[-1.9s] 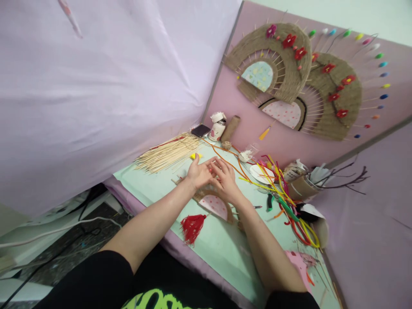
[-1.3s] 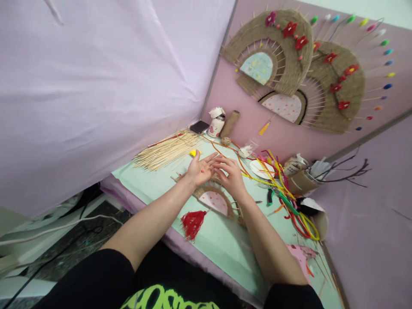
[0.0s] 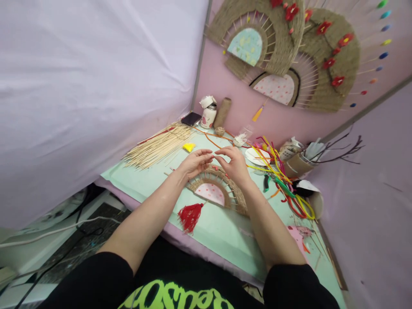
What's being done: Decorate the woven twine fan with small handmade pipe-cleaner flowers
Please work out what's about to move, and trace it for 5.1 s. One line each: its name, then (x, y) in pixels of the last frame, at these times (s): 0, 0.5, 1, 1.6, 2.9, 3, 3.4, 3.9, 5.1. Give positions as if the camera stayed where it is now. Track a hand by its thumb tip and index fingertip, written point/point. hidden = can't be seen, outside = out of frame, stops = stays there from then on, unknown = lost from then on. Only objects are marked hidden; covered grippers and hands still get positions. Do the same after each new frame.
small pink clay bead: (213, 154) (214, 157) (205, 147) hidden hidden hidden hidden hidden hidden
left hand: (213, 155)/(211, 152) (216, 158)/(213, 155) (205, 150)/(206, 146) (199, 149)/(197, 144) (193, 147)/(191, 146) (193, 147)/(192, 146) (193, 146)/(192, 146) (194, 146)/(192, 146) (196, 153)/(195, 147)
right hand: (215, 155)/(214, 154) (215, 160)/(215, 160) (229, 150)/(229, 150) (216, 154)/(215, 156) (208, 152)/(205, 152) (209, 151)/(205, 150) (210, 153)/(206, 152) (210, 154)/(209, 156) (211, 152)/(209, 151)

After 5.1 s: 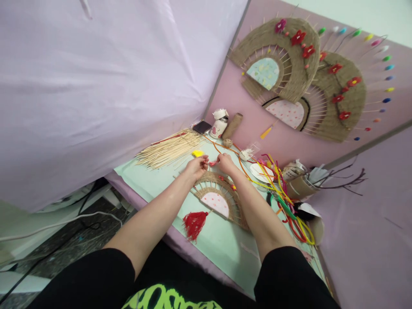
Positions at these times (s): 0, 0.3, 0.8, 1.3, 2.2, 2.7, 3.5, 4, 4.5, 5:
small pink clay bead: hidden hidden hidden (211, 161) hidden hidden hidden hidden hidden (225, 175)
left hand: (207, 161)/(207, 155) (206, 161)/(207, 155) (207, 162)/(207, 154) (202, 149)/(214, 148) (190, 145)/(207, 145) (190, 146)/(208, 145) (190, 146)/(208, 146) (191, 146)/(210, 148) (194, 147)/(212, 150) (194, 146)/(208, 150)
right hand: (219, 161)/(217, 161) (220, 160)/(217, 158) (227, 163)/(222, 156) (223, 167)/(218, 160) (198, 185)/(201, 163) (197, 186)/(201, 161) (198, 188)/(203, 159) (199, 187)/(201, 160) (211, 171)/(208, 161) (228, 174)/(226, 166)

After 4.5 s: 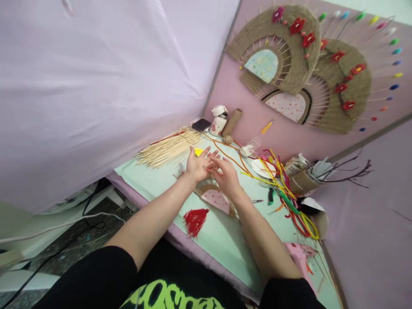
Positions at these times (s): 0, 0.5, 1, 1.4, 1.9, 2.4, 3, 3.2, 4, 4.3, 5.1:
pink clay in clear plastic wrap: (212, 156) (212, 156) (212, 156) (212, 156) (212, 156) (212, 156) (212, 156) (212, 156) (212, 156) (214, 157) (224, 160)
left hand: (192, 145)/(211, 147) (192, 144)/(207, 147) (192, 144)/(207, 146) (193, 144)/(207, 146) (219, 163)/(221, 163) (215, 174)/(217, 177) (214, 173)/(216, 175) (214, 173)/(216, 173) (216, 159)/(216, 152) (216, 160)/(216, 154) (226, 162)/(226, 160)
right hand: (210, 168)/(207, 158) (228, 171)/(225, 163) (224, 174)/(219, 167) (224, 175)/(219, 168) (237, 175)/(226, 168) (232, 179)/(223, 177) (228, 179)/(220, 178) (230, 177)/(222, 173) (245, 169)/(238, 164) (250, 166)/(245, 162) (242, 161)/(241, 159)

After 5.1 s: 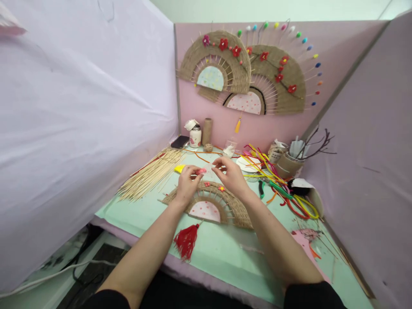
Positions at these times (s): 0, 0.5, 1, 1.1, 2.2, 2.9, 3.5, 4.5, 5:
pink clay in clear plastic wrap: (203, 171) (202, 173) (198, 170) (197, 169) (200, 171) (204, 172) (206, 176) stops
left hand: (202, 173)/(202, 171) (203, 175)/(204, 172) (199, 171)/(195, 169) (199, 171)/(195, 168) (198, 172)/(198, 170) (204, 174)/(202, 172) (205, 175)/(204, 174) (208, 178)/(210, 177) (207, 177)/(208, 177)
right hand: (213, 168)/(212, 167) (207, 171)/(206, 173) (216, 162)/(216, 166) (216, 162)/(216, 166) (211, 168)/(212, 171) (209, 168)/(206, 170) (211, 176)/(212, 180) (207, 180)/(206, 177) (206, 178)/(207, 179)

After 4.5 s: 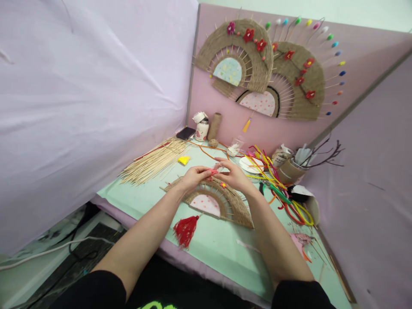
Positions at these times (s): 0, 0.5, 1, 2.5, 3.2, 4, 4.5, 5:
pink clay in clear plastic wrap: (214, 172) (212, 171) (212, 170) (213, 170) (211, 170) (201, 167) stops
left hand: (215, 172)/(216, 172) (213, 171)/(214, 171) (212, 170)/(212, 169) (212, 170)/(211, 171) (210, 168)/(208, 169) (211, 170)/(203, 167) stops
right hand: (213, 174)/(212, 170) (213, 172)/(213, 173) (213, 170)/(214, 172) (218, 172)/(220, 172) (219, 170)/(217, 171) (210, 169)/(209, 168) (210, 170)/(208, 169) (214, 165)/(214, 167)

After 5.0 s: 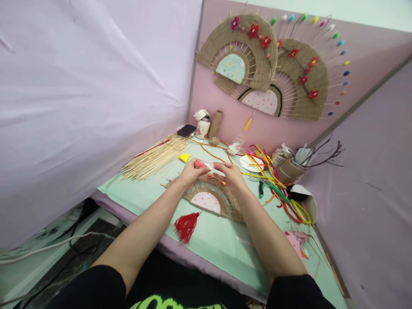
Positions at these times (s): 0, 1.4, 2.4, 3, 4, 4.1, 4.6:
pink clay in clear plastic wrap: (202, 165) (181, 164) (181, 164) (181, 164) (177, 160) (177, 160) (180, 157)
left hand: (211, 169)/(203, 165) (210, 167)/(209, 168) (211, 169)/(211, 171) (207, 165)/(206, 162) (186, 162)/(183, 161) (186, 162)/(182, 161) (182, 158)/(180, 158)
right hand: (215, 163)/(215, 164) (211, 166)/(209, 164) (212, 169)/(211, 171) (222, 163)/(221, 163) (194, 159)/(194, 159) (195, 159)/(195, 159) (192, 157)/(192, 158)

